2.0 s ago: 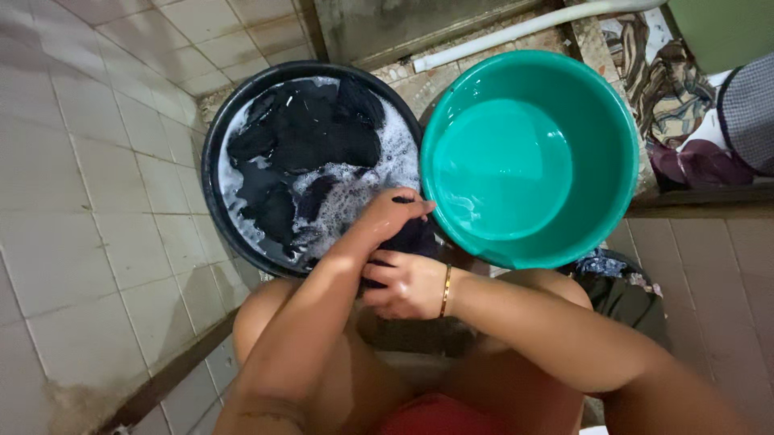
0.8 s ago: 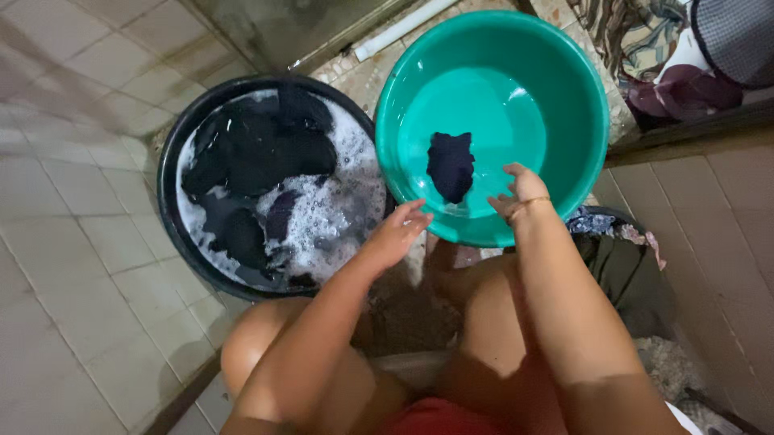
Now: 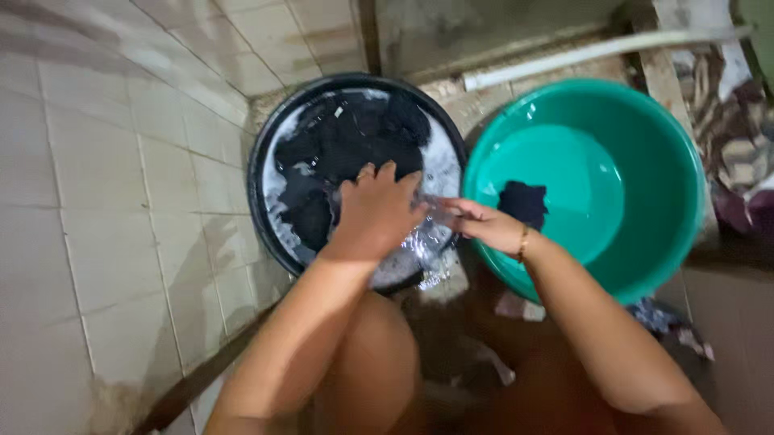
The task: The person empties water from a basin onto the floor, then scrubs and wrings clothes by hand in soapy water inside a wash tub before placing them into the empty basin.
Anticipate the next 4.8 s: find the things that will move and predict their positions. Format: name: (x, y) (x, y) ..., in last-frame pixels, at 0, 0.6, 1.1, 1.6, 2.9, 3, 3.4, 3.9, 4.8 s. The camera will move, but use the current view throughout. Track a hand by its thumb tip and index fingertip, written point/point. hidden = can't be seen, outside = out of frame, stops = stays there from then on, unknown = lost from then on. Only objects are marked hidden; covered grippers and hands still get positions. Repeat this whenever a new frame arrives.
dark shorts with white drawstring: hidden (350, 206) (362, 218) (372, 224) (382, 219) (375, 223) (376, 215) (370, 217) (370, 229)
left hand: (425, 215)/(417, 182) (351, 242)/(343, 214) (367, 234)/(353, 219) (350, 220)/(351, 198) (377, 249)/(365, 225) (372, 242)/(365, 219) (366, 230)/(366, 225) (322, 232)/(323, 225) (348, 273)/(356, 237)
right hand: (453, 224)/(437, 203) (389, 266)/(391, 240) (386, 267)/(395, 227) (406, 233)/(399, 215) (400, 226)/(404, 207) (391, 236)/(391, 205) (402, 220)/(400, 179) (426, 215)/(423, 201) (376, 251)/(383, 220)

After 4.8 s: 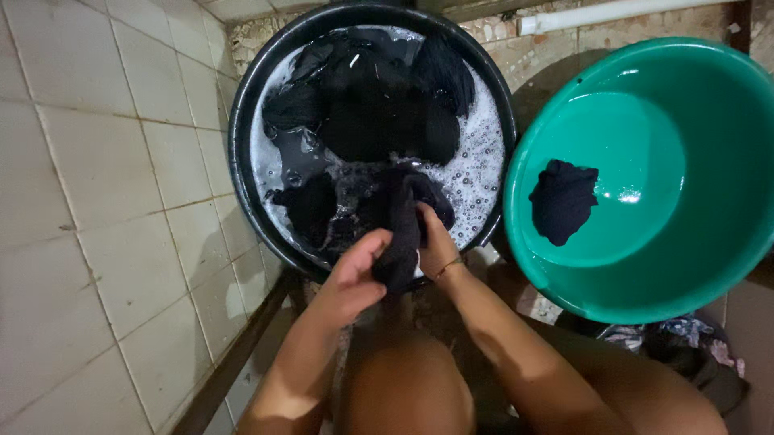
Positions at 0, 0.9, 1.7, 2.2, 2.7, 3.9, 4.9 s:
dark shorts with white drawstring: (403, 224) (391, 211) (388, 215) (403, 224) (416, 205) (408, 219) (415, 206)
left hand: (381, 286)/(391, 239) (313, 226)/(304, 213) (329, 258)/(328, 219) (397, 300)/(402, 262) (365, 266)/(357, 219) (373, 208)/(374, 191) (377, 228)/(390, 191)
right hand: (403, 241)/(413, 205) (458, 222)/(462, 195) (525, 181)/(511, 163) (440, 194)/(440, 182) (510, 189)/(513, 183) (451, 208)/(450, 201) (459, 218)/(453, 188)

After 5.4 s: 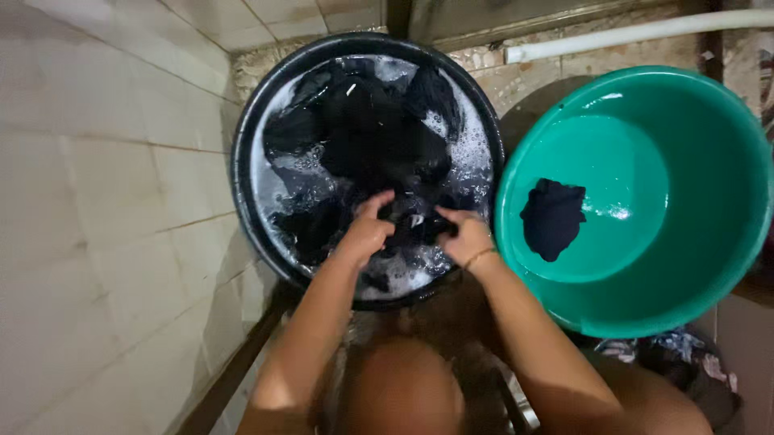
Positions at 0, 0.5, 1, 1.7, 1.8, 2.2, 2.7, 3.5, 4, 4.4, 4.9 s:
dark shorts with white drawstring: (414, 224) (442, 220) (479, 226) (427, 250) (427, 250) (451, 266) (446, 259) (449, 251) (466, 267) (440, 322) (409, 326)
left hand: (394, 233)/(399, 203) (414, 283)/(383, 187) (412, 206)/(401, 183) (415, 223)/(427, 207) (407, 215)/(423, 201) (439, 268)/(434, 248) (415, 280)/(420, 228) (406, 221)/(418, 214) (427, 228)/(447, 225) (453, 233)/(458, 252) (462, 241)/(451, 254)
right hand: (440, 239)/(441, 213) (472, 194)/(465, 191) (568, 247)/(530, 212) (474, 191)/(430, 200) (468, 193)/(435, 200) (475, 195)/(454, 195) (485, 200)/(458, 198) (479, 226)/(474, 204) (488, 243)/(486, 228) (422, 349)/(436, 338) (410, 387)/(417, 372)

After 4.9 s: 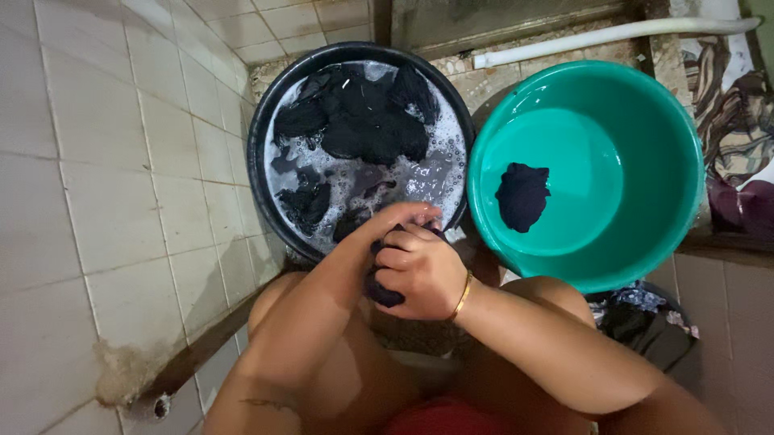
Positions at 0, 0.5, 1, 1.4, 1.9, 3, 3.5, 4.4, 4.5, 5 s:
dark shorts with white drawstring: (387, 268) (496, 197) (552, 188) (514, 187) stops
black garment with pale pattern: hidden hidden hidden hidden (373, 221) (368, 211) (377, 181) (387, 207) (380, 213) (364, 200)
left hand: (437, 209)/(428, 222) (413, 156)/(436, 177) (500, 204)/(486, 187) (434, 203)/(427, 162) (362, 245)/(343, 208) (334, 218)/(340, 191) (383, 214)/(372, 195) (378, 232)/(386, 232) (369, 232)/(382, 232) (307, 211)/(302, 204)
right hand: (383, 300)/(388, 282) (538, 161)/(534, 163) (610, 185)/(612, 203) (485, 178)/(491, 177) (404, 234)/(395, 204) (404, 205)/(411, 210) (395, 178)/(394, 167) (403, 191)/(406, 191) (402, 195)/(404, 194) (425, 197)/(430, 190)

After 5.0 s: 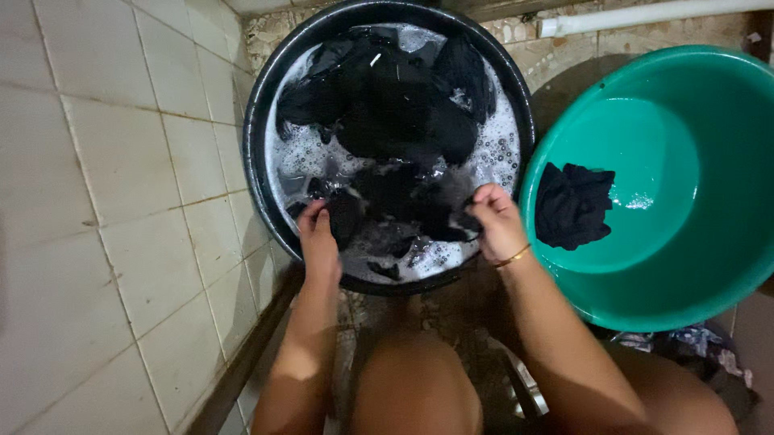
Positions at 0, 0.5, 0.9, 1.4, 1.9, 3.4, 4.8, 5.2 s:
black garment with pale pattern: (397, 205) (442, 204) (444, 221) (438, 220) (444, 220) (457, 203) (428, 209) (426, 198)
left hand: (327, 212)/(321, 201) (419, 234)/(416, 210) (403, 227)/(389, 238) (380, 252)/(383, 235) (400, 253)/(388, 246) (372, 223)/(386, 192) (347, 253)/(366, 206) (378, 223)/(382, 209)
right hand: (471, 209)/(479, 202) (505, 239)/(518, 229) (513, 255)/(515, 244) (516, 245)/(516, 237) (526, 225)/(528, 224) (542, 219)/(531, 190) (512, 218)/(504, 181) (475, 222)/(461, 194)

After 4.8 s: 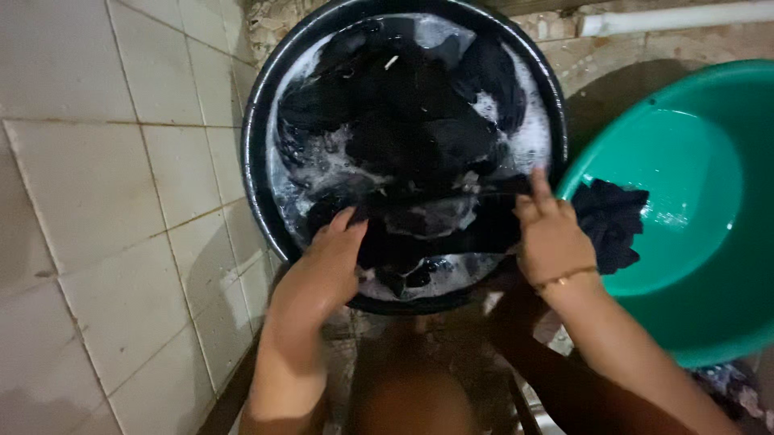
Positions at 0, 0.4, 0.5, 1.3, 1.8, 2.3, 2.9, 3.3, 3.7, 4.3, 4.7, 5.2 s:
black garment with pale pattern: (435, 224) (432, 205) (430, 209) (567, 240) (540, 247) (474, 235) (481, 247) (503, 248) (481, 240) (471, 243) (492, 245) (514, 254)
left hand: (348, 268)/(369, 218) (381, 230)/(385, 215) (377, 237)/(382, 211) (502, 278)/(472, 204) (450, 214)/(437, 188) (465, 222)/(474, 195) (456, 173)/(476, 176) (429, 203)/(468, 192) (440, 211)/(448, 193) (427, 202)/(440, 194) (425, 201)/(467, 208) (456, 240)/(475, 212)
right hand: (523, 237)/(517, 197) (482, 233)/(468, 203) (483, 227)/(477, 201) (756, 406)/(736, 346) (686, 275)/(666, 254) (479, 192)/(459, 190) (534, 271)/(505, 259) (575, 237)/(544, 236) (601, 205)/(516, 208) (548, 187)/(525, 191) (574, 224)/(566, 214) (606, 191)/(560, 169)

